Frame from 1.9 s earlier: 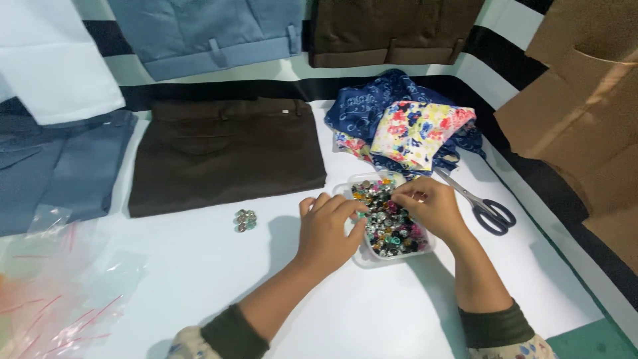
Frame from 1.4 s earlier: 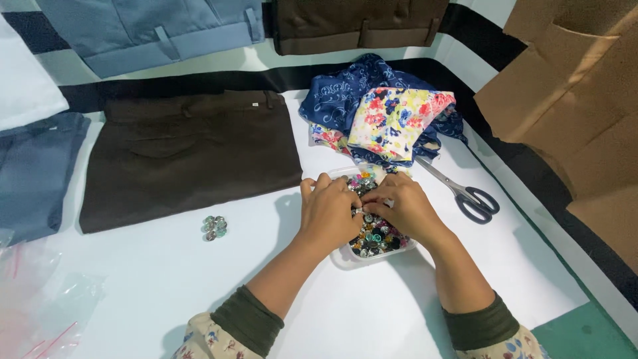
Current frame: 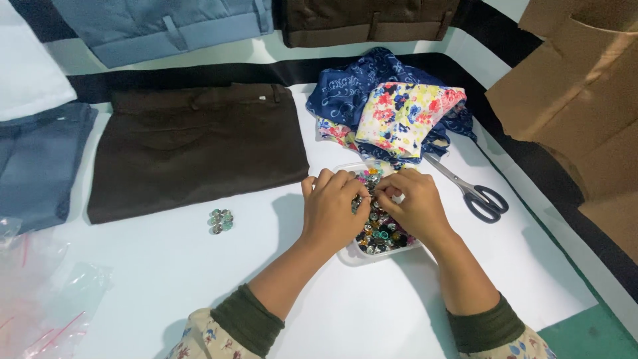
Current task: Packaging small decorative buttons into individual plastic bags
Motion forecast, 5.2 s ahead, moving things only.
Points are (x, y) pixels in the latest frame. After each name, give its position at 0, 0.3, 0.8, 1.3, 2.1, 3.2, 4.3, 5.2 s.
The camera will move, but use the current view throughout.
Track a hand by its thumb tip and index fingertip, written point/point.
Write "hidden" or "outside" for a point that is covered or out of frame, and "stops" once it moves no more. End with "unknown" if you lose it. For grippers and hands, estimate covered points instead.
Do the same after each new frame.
small clear zip bag: hidden hidden hidden hidden hidden (41, 319) (94, 272) (150, 248)
left hand: (364, 198)/(362, 198) (320, 209)/(313, 208) (209, 245)/(209, 252) (212, 244)/(212, 244) (208, 240)/(210, 223) (38, 340)/(46, 303) (91, 272)/(83, 255) (150, 248)/(147, 251)
right hand: (377, 194)/(378, 190) (360, 194)/(359, 193) (254, 253)/(255, 253) (233, 234)/(233, 232) (247, 229)/(233, 225) (72, 340)/(72, 303) (108, 267)/(106, 273) (163, 247)/(154, 235)

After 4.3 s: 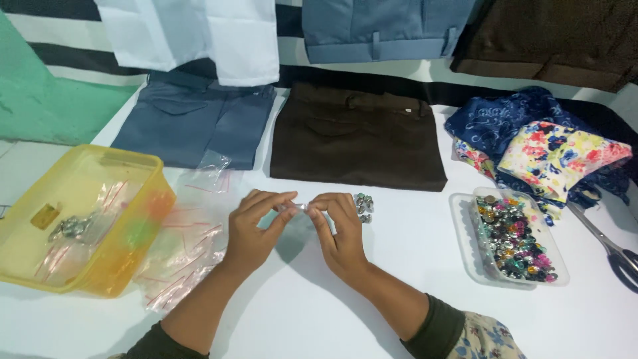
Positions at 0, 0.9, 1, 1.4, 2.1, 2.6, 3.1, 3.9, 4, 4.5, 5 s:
small clear zip bag: (300, 209) (334, 206) (333, 207) (326, 212) (332, 219) stops
left hand: (297, 209)/(298, 195) (326, 206)/(324, 208) (328, 207)/(323, 209) (321, 210)/(314, 216) (327, 237)/(343, 206) (331, 226)/(332, 203) (333, 222)/(331, 204) (340, 227)/(336, 203) stops
right hand: (312, 209)/(306, 213) (350, 207)/(348, 196) (348, 209)/(346, 198) (339, 215)/(336, 214) (328, 225)/(332, 213) (350, 202)/(351, 195) (364, 225)/(359, 216) (347, 212)/(348, 208) (346, 213)/(346, 209) (368, 225)/(368, 218) (366, 221)/(364, 215)

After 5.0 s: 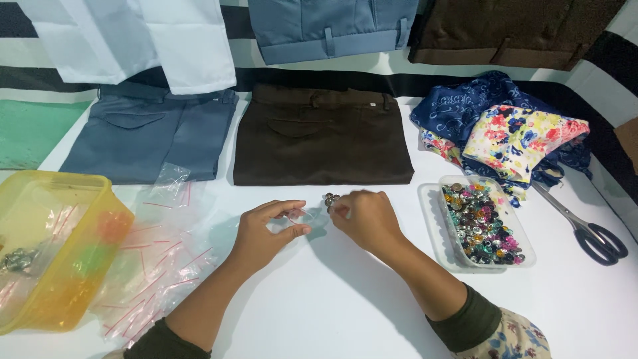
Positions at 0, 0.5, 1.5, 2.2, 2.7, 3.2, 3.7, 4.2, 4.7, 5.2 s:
right hand: (337, 219)/(335, 213) (320, 206)/(316, 199) (331, 220)/(330, 214) (318, 203)/(317, 199) (338, 212)/(344, 205) (339, 211)/(341, 208) (326, 198)/(326, 197) (341, 205)/(337, 198) (323, 202)/(325, 199) (335, 200)/(330, 192)

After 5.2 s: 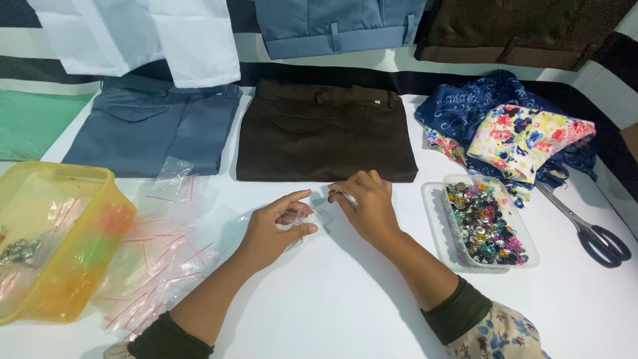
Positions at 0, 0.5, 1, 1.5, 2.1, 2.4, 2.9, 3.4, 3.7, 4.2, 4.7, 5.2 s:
small clear zip bag: (303, 216) (304, 217) (304, 217) (304, 216) (302, 216) (302, 216) (304, 215) (300, 217) (300, 214) (304, 215) (301, 215) (316, 211)
left hand: (316, 229)/(309, 193) (316, 230)/(309, 194) (316, 230)/(311, 194) (315, 229)/(308, 192) (316, 228)/(308, 192) (315, 228)/(307, 191) (316, 227)/(307, 188) (307, 217)/(308, 191) (302, 210)/(304, 185) (302, 212)/(306, 183) (298, 207)/(303, 178) (312, 223)/(311, 199)
right hand: (338, 198)/(333, 189) (337, 205)/(333, 199) (329, 211)/(328, 204) (329, 205)/(327, 201) (342, 193)/(340, 183) (341, 202)/(340, 195) (313, 208)/(316, 199) (336, 204)/(326, 188) (337, 203)/(331, 200) (320, 203)/(308, 199) (312, 214)/(311, 210) (323, 195)/(324, 194)

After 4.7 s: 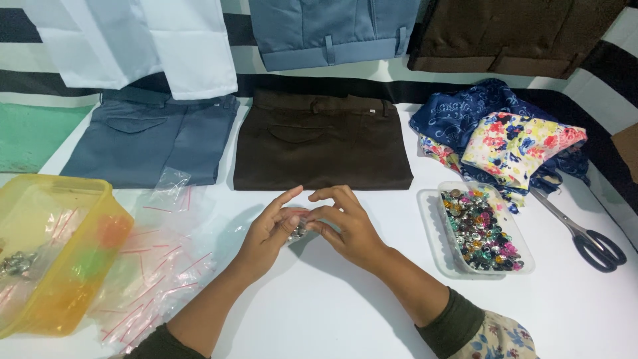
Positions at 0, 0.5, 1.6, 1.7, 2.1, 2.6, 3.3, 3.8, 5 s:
small clear zip bag: (298, 223) (312, 219) (291, 223) (284, 224) (138, 264) outside outside hidden hidden
left hand: (295, 216)/(300, 187) (309, 232)/(308, 207) (278, 207)/(280, 205) (267, 213)/(269, 214) (138, 291)/(105, 260) outside outside (25, 254)/(69, 242) (467, 252)/(457, 245)
right hand: (309, 222)/(308, 219) (320, 204)/(321, 203) (293, 234)/(298, 234) (290, 231)/(291, 232) (152, 263)/(158, 251) outside (3, 276)/outside (189, 227)/(164, 238) (485, 260)/(467, 244)

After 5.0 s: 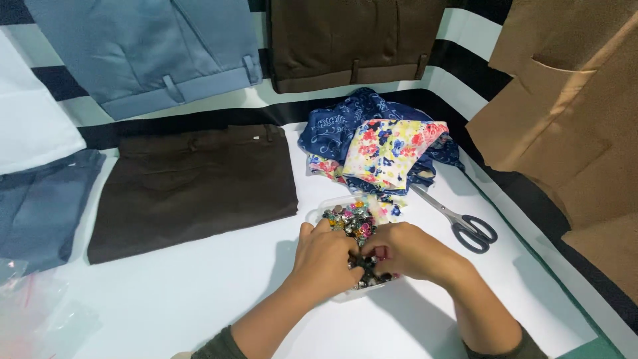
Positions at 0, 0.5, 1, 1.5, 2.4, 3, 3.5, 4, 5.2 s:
dark round button: hidden hidden hidden hidden hidden (249, 246) (221, 256) stops
dark round button: hidden hidden hidden hidden hidden (252, 265) (230, 255) stops
left hand: (362, 269)/(354, 263) (347, 233)/(352, 225) (346, 243)/(352, 231) (351, 249)/(347, 245) (337, 223)/(335, 222) (248, 252)/(245, 242) (214, 257)/(224, 250) (211, 255)/(216, 240) (352, 228)/(347, 226)
right hand: (382, 272)/(365, 259) (366, 234)/(356, 225) (366, 231)/(359, 227) (359, 243)/(355, 234) (344, 213)/(346, 210) (257, 266)/(258, 268) (235, 256)/(234, 262) (238, 263)/(239, 255) (362, 224)/(359, 221)

